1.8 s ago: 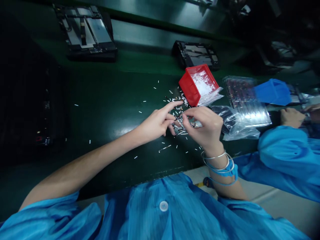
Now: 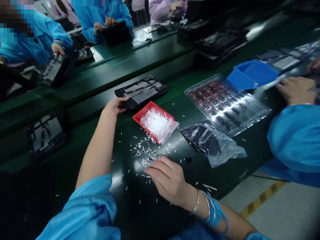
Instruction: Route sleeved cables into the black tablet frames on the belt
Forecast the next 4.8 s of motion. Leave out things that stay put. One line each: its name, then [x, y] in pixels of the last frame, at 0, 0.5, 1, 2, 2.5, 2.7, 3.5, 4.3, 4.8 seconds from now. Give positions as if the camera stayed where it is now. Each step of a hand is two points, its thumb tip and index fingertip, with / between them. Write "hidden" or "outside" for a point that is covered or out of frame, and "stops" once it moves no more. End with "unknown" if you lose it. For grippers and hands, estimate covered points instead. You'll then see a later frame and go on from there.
black tablet frame: [142, 92] [89, 193] [118, 198] [118, 198] [118, 198] [118, 198] [118, 198] [94, 137] [93, 121]
thin black sleeved cable: [146, 177] [145, 178] [83, 234] [93, 207] [94, 207] [95, 206] [90, 212] hidden hidden
left hand: [127, 96]/[126, 97] [83, 228]/[79, 225] outside [79, 239]/[94, 216] [80, 235]/[97, 214] [79, 235]/[99, 215] [72, 239]/[73, 218] [82, 156]/[74, 148] [95, 134]/[85, 126]
right hand: [152, 170]/[144, 172] [145, 168]/[146, 167] [84, 223]/[92, 209] [94, 195]/[97, 194] [98, 191]/[98, 191] [100, 190]/[98, 191] [134, 201]/[137, 187] [168, 186]/[166, 187] [174, 184]/[169, 176]

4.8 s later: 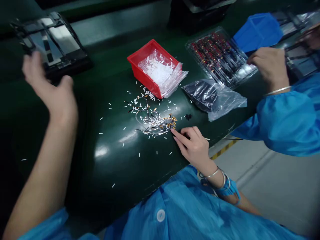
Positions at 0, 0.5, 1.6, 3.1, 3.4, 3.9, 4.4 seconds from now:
left hand: [64, 78]/[38, 56] [171, 157]/[175, 143] [173, 160]/[176, 146] [174, 161]/[177, 144] [174, 161]/[177, 144] [174, 161]/[176, 144] [167, 154]/[170, 145]
right hand: [176, 137]/[170, 131] [191, 120]/[189, 123] [189, 126]/[188, 127] [181, 139]/[174, 136] [179, 142]/[172, 137] [183, 142]/[175, 136] [178, 139]/[174, 139]

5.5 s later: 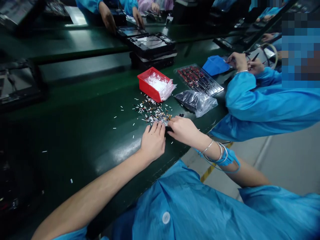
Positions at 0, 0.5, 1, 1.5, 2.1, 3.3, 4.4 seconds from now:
thin black sleeved cable: hidden hidden hidden hidden hidden [156, 110] [156, 95]
left hand: [164, 137]/[164, 124] [163, 137]/[164, 126] [165, 138]/[165, 128] [165, 139]/[167, 131] [168, 130]/[161, 114] [155, 113]/[162, 112] [150, 110]/[142, 96]
right hand: [170, 129]/[170, 128] [182, 137]/[181, 139] [184, 139]/[181, 143] [177, 133]/[177, 133] [188, 124]/[186, 127] [157, 107]/[155, 108] [158, 86]/[154, 90]

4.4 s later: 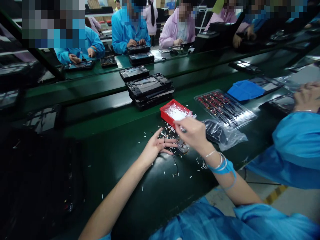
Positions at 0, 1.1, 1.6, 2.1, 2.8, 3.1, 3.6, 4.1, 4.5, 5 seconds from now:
black tablet frame: [149, 86] [148, 87] [146, 87] [119, 143] [139, 165] [142, 159] [141, 157] [153, 176] [163, 186] [163, 186]
black tablet frame with red tab: [152, 97] [149, 99] [149, 101] [139, 151] [156, 218] [156, 218] [156, 218] hidden hidden hidden
thin black sleeved cable: [174, 131] [180, 134] [183, 133] [180, 136] [165, 141] [165, 140] [165, 146] [166, 156] [166, 165] [125, 188]
left hand: [169, 144]/[162, 127] [132, 98]/[132, 102] [132, 102]/[132, 105] [131, 181]/[124, 178] [73, 222]/[80, 194] [109, 180]/[113, 158] [108, 147]/[116, 134] [114, 174]/[132, 163] [111, 207]/[101, 188] [126, 235]/[124, 211]
right hand: [177, 124]/[173, 126] [183, 129]/[179, 132] [185, 129]/[180, 132] [182, 131]/[179, 134] [171, 132]/[165, 137] [169, 132]/[165, 136] [164, 131]/[165, 134] [166, 142]/[165, 146] [162, 160]/[167, 158] [125, 196]/[126, 192]

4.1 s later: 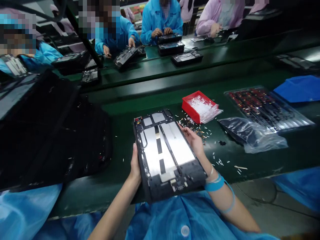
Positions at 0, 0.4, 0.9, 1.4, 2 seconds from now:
black tablet frame: [167, 153] [175, 163] stops
thin black sleeved cable: [184, 135] [184, 141] [145, 152] [146, 153] [148, 151]
left hand: [137, 142]/[150, 139] [132, 162]/[127, 147] [142, 184]/[142, 167] [145, 184]/[147, 166] [146, 185]/[150, 165]
right hand: [185, 127]/[183, 131] [181, 135]/[185, 135] [145, 157]/[145, 156] [146, 158]/[145, 156] [146, 143]/[147, 143]

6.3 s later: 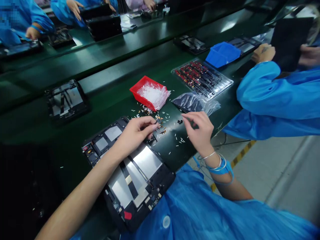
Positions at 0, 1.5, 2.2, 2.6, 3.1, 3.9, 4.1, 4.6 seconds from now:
thin black sleeved cable: [157, 129] [132, 161] [128, 160] [132, 159] [135, 155] [132, 146] [132, 148] [122, 134]
left hand: [159, 126]/[155, 132] [135, 163]/[136, 175] [128, 165]/[131, 173] [135, 160]/[135, 173] [132, 160]/[136, 169] [126, 154]/[131, 158] [127, 155]/[132, 158] [121, 143]/[130, 148]
right hand: [182, 119]/[177, 119] [135, 159]/[131, 162] [136, 162]/[123, 168] [133, 160]/[131, 162] [135, 157]/[133, 159] [130, 145]/[130, 138] [130, 146]/[135, 143] [123, 127]/[119, 128]

